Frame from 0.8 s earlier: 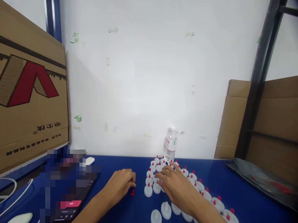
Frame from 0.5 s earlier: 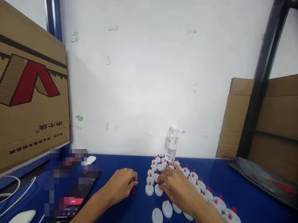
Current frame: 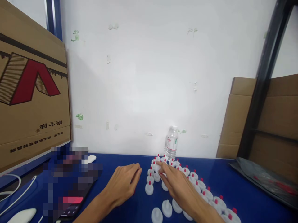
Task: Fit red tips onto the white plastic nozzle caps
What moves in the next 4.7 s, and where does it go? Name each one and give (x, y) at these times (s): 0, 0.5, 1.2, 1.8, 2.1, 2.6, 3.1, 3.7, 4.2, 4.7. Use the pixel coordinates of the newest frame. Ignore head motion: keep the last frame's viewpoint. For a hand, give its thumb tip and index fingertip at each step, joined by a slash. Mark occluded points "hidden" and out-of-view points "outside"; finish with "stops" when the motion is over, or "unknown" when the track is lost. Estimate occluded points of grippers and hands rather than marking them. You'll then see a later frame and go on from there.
white plastic nozzle cap: (159, 169) (153, 184) (166, 176) (159, 190) stops
white plastic nozzle cap: (165, 186) (165, 186) (165, 186) (166, 185) (164, 175) (164, 176) (164, 176) (164, 176) (164, 176) hidden
small red tip: (141, 183) (148, 178) hidden hidden hidden hidden hidden hidden hidden hidden
small red tip: hidden hidden hidden hidden hidden (133, 184) (151, 179) (139, 182) (131, 183) (131, 184)
left hand: (140, 170)/(139, 179) (149, 181)/(148, 188) (129, 166)/(129, 176) (128, 177)/(130, 179) (126, 179)/(131, 179) (127, 181)/(133, 179) (151, 184)/(150, 194) (130, 165)/(132, 174) (118, 177)/(124, 180) (123, 184)/(131, 182)
right hand: (162, 175)/(156, 169) (154, 189)/(148, 179) (162, 174)/(161, 174) (166, 179)/(166, 180) (167, 174)/(165, 175) (163, 176)/(159, 177) (152, 191)/(149, 185) (165, 171)/(164, 171) (164, 178)/(165, 181) (164, 174)/(164, 182)

